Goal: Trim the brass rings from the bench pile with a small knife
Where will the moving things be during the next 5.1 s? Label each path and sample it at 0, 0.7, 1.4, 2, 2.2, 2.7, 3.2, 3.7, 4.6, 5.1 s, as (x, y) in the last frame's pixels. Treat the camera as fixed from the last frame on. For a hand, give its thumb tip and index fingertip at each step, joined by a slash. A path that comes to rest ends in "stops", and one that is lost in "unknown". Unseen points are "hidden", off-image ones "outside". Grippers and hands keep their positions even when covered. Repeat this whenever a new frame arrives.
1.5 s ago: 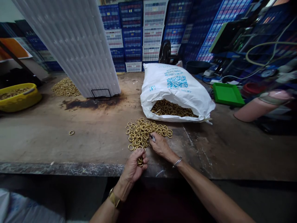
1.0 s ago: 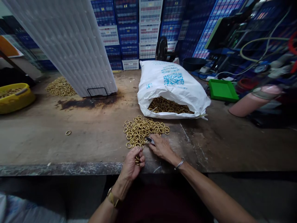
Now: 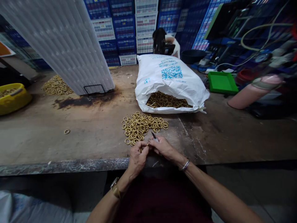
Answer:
small knife: (155, 138) (152, 146) (151, 133) (150, 131) (154, 136) (155, 136) (155, 137) (150, 146) (147, 147) (143, 141)
handful of brass rings: (141, 151) (143, 154) (145, 158) (140, 154) (138, 152) (140, 153) (143, 153) hidden hidden (127, 159)
brass ring: hidden hidden hidden hidden (147, 138) (146, 143) (146, 143) (145, 143) (142, 146) hidden
left hand: (149, 146)/(150, 148) (147, 144)/(147, 148) (146, 146)/(148, 152) (140, 143)/(141, 146) (140, 140)/(140, 143) (146, 142)/(146, 146) (145, 142)/(147, 146) (145, 143)/(146, 147) (142, 145)/(144, 150) (129, 146)/(130, 152)
right hand: (148, 140)/(150, 144) (152, 148)/(152, 151) (151, 134)/(149, 134) (149, 133)/(148, 134) (151, 137)/(150, 137) (148, 139)/(149, 141) (149, 138)/(149, 141) (151, 147)/(149, 149) (148, 150)/(145, 152) (143, 142)/(141, 140)

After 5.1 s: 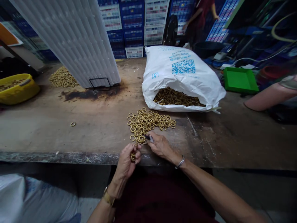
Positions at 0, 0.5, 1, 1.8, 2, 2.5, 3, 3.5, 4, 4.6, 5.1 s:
small knife: (149, 138) (147, 135) (153, 140) (158, 137) (158, 138) (154, 145) (155, 145) (150, 133) (155, 131) (160, 139) (161, 137)
handful of brass rings: (133, 156) (131, 153) hidden hidden hidden hidden hidden (141, 157) (138, 153) (148, 152) (151, 152)
left hand: (135, 143)/(136, 149) (133, 143)/(134, 144) (145, 141)/(145, 144) (150, 143)/(150, 145) (150, 142)/(151, 144) (150, 141)/(150, 144) (150, 145)/(150, 147) (144, 144)/(144, 148) (140, 142)/(141, 143) (152, 140)/(150, 143) (155, 142)/(156, 146)
right hand: (149, 140)/(147, 138) (147, 138)/(146, 137) (149, 141)/(149, 141) (151, 138)/(152, 141) (151, 139)/(151, 141) (155, 148)/(151, 150) (156, 147)/(152, 149) (149, 134)/(149, 133) (153, 133)/(152, 134) (154, 139)/(154, 141) (153, 138)/(154, 141)

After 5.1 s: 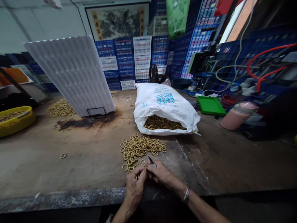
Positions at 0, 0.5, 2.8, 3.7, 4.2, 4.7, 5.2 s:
small knife: (152, 162) (152, 161) (151, 158) (156, 168) (158, 165) (153, 174) (152, 174)
brass ring: hidden hidden (147, 164) (148, 170) stops
right hand: (145, 164)/(146, 168) (145, 164)/(146, 168) (150, 162)/(147, 160) (150, 169)/(151, 172) (151, 166)/(152, 170) (154, 177)/(152, 180) (153, 177)/(153, 181)

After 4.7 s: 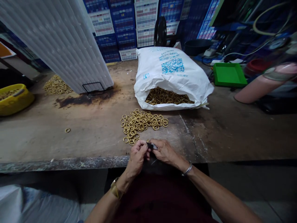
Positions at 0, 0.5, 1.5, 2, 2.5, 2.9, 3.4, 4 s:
small knife: (153, 146) (152, 146) (141, 130) (153, 136) (152, 136) (150, 142) (149, 144) (141, 139)
brass ring: (148, 143) (147, 145) (135, 155) hidden hidden hidden hidden hidden
left hand: (148, 144)/(147, 146) (148, 145)/(148, 149) (135, 144)/(137, 151) (144, 138)/(145, 141) (144, 141)/(146, 145) (142, 141)/(143, 145) (142, 142)/(144, 147) (120, 142)/(122, 145)
right hand: (153, 149)/(152, 151) (152, 148)/(152, 152) (143, 132)/(142, 131) (148, 137)/(149, 138) (145, 137)/(147, 140) (148, 144)/(147, 146) (149, 147)/(148, 149) (141, 142)/(140, 139)

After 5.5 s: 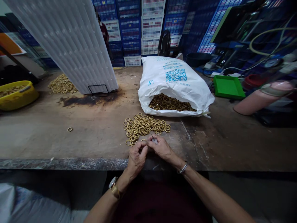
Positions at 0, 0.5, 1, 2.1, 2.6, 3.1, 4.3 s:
small knife: (155, 140) (155, 138) (150, 148) (144, 141) (148, 140) (153, 140) (148, 148)
right hand: (147, 142)/(148, 142) (148, 140)/(148, 143) (150, 150)/(148, 152) (148, 147)/(144, 139) unknown

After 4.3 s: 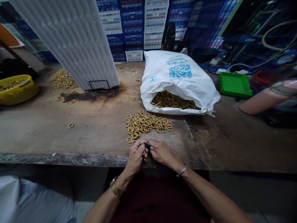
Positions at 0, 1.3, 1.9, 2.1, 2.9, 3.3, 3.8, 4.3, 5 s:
small knife: (149, 146) (161, 132) (163, 139) (161, 139) (160, 141) (153, 147) (153, 133) (150, 127) (159, 134)
handful of brass rings: (143, 153) hidden hidden hidden hidden hidden (145, 159) (141, 157) (145, 149)
brass ring: hidden (153, 136) (156, 146) (153, 145) (151, 144) (149, 145) hidden hidden hidden
left hand: (146, 143)/(147, 145) (147, 143)/(146, 143) (153, 147)/(157, 146) (153, 146)/(154, 148) (149, 145)/(149, 148) (149, 145)/(149, 148) (148, 148)/(149, 152) (143, 147)/(146, 149) (152, 146)/(155, 141)
right hand: (151, 149)/(148, 149) (154, 135)/(155, 136) (156, 143)/(157, 146) (153, 142)/(154, 144) (153, 143)/(153, 145) (154, 150)/(152, 153) (152, 135)/(150, 134) (149, 128)/(148, 126) (152, 139)/(154, 140)

